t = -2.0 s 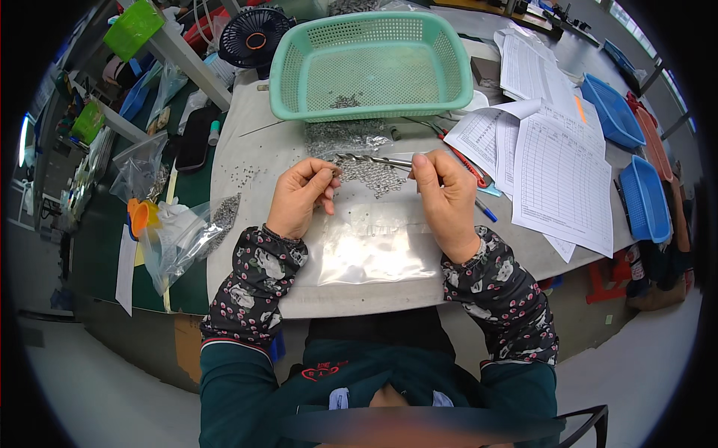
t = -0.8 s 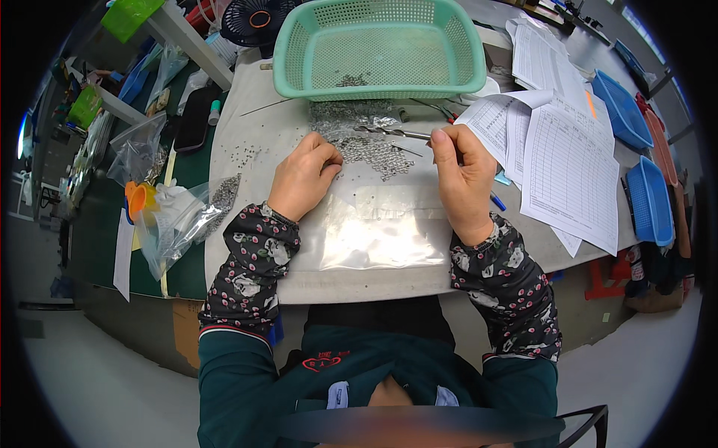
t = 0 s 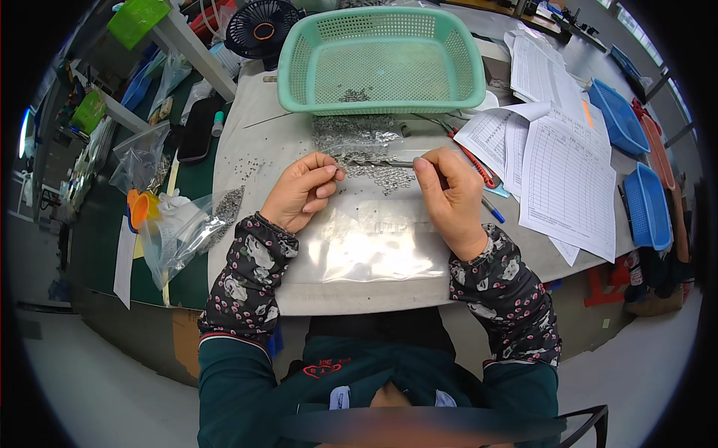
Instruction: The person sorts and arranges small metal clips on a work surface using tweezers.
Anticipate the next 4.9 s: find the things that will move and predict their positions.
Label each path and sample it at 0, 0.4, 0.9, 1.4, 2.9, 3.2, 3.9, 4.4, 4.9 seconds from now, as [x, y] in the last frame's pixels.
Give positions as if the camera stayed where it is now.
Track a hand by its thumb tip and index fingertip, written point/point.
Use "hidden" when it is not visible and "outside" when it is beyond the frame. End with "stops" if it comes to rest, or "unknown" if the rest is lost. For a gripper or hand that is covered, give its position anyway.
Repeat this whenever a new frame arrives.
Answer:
metal twist drill bit: [379, 162] [382, 165] [385, 169] [382, 169] [384, 167] [388, 166] [407, 154] [416, 158] [396, 158]
left hand: [331, 167]/[334, 165] [331, 166]/[336, 163] [342, 174]/[346, 167] [337, 173]/[343, 168] [332, 159]/[338, 159] [333, 157]/[339, 158] [338, 162]/[345, 163] [346, 90]/[341, 86] [332, 187]/[329, 181]
right hand: [418, 162]/[424, 169] [417, 164]/[425, 172] [412, 169]/[419, 172] [411, 169]/[418, 173] [411, 174]/[419, 173] [415, 171]/[423, 174] [446, 152]/[437, 183] [456, 156]/[444, 184] [435, 156]/[430, 182]

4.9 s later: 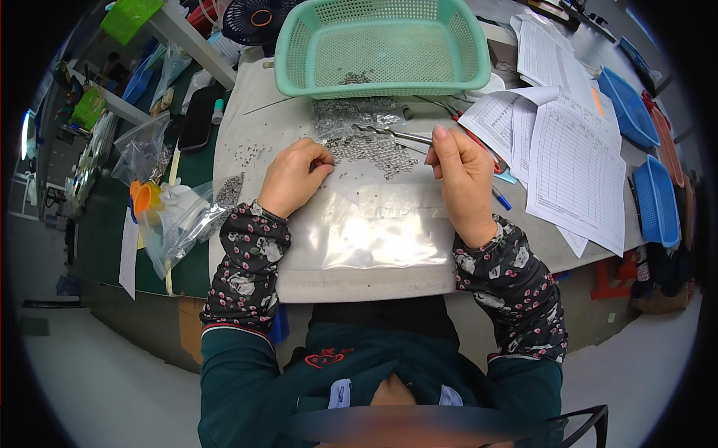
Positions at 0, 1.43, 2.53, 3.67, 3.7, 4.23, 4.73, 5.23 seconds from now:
metal twist drill bit: [394, 133] hidden hidden [382, 144] [382, 145] [391, 136] [396, 144] [392, 146]
small metal clip: hidden [341, 144] [339, 148] [339, 142] [339, 143] [328, 135] [347, 141] [345, 147]
left hand: [329, 168]/[326, 162] [331, 141]/[337, 139] [333, 150]/[339, 145] [331, 139]/[339, 144] [332, 141]/[339, 144] [324, 133]/[328, 137] [341, 139]/[346, 144] [341, 146]/[342, 151]

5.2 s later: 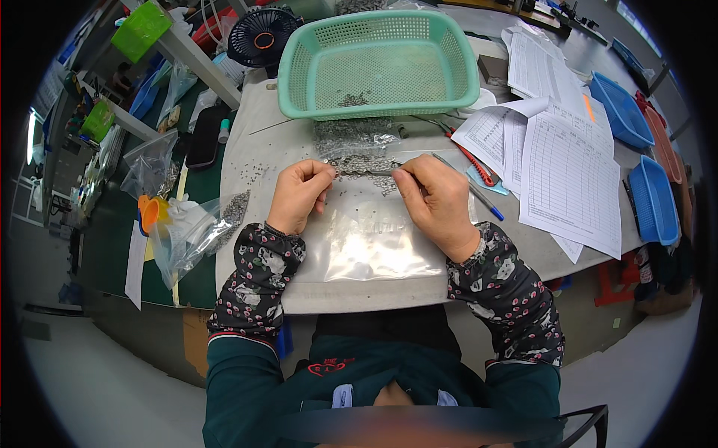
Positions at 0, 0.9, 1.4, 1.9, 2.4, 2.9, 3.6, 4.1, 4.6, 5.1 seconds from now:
small metal clip: [335, 171] [327, 176] [327, 173] [322, 181] [314, 186] [316, 184] [320, 170] [324, 168] [328, 168] [326, 175]
left hand: [332, 171]/[334, 175] [321, 172]/[323, 177] [322, 173]/[325, 175] [318, 179]/[315, 181] [311, 183]/[305, 186] [312, 184]/[307, 181] [313, 168]/[318, 169] [317, 166]/[321, 165] [321, 166]/[325, 165] [319, 172]/[322, 172]
right hand: [396, 174]/[406, 177] [384, 177]/[390, 174] [384, 177]/[390, 174] [382, 177]/[385, 174] [378, 180]/[379, 173] [377, 183]/[379, 177] [383, 176]/[388, 170] [386, 175]/[392, 170] [389, 172]/[400, 175] [399, 158]/[405, 191]

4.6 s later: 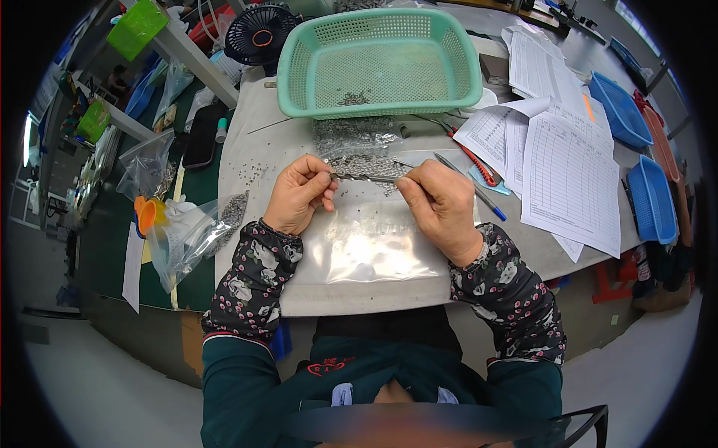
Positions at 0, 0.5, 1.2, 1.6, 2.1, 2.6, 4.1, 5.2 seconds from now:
metal twist drill bit: [371, 178] [377, 174] [383, 187] [387, 191] [371, 207] stops
stack of printed paper sheets: [542, 66] [542, 66] [542, 66] [542, 66] [542, 66] [542, 66] [552, 57] [536, 44]
left hand: [325, 173]/[329, 172] [323, 179]/[326, 179] [389, 69]/[382, 63] [428, 133]/[420, 149] [369, 181]/[366, 161] [341, 192]/[342, 175] [340, 168]/[344, 151] [340, 156]/[343, 139]
right hand: [398, 182]/[409, 185] [409, 168]/[414, 201] [471, 194]/[476, 207] [479, 208]/[484, 217] [457, 222]/[472, 216] unknown

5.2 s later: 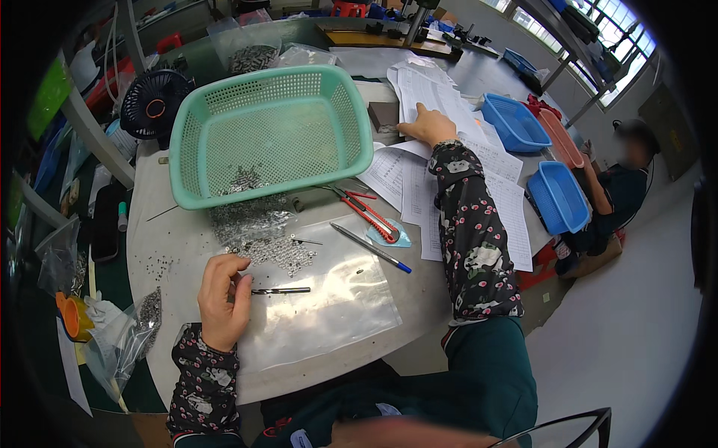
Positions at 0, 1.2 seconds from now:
right hand: [405, 127]/[418, 112] [422, 112]/[423, 110]

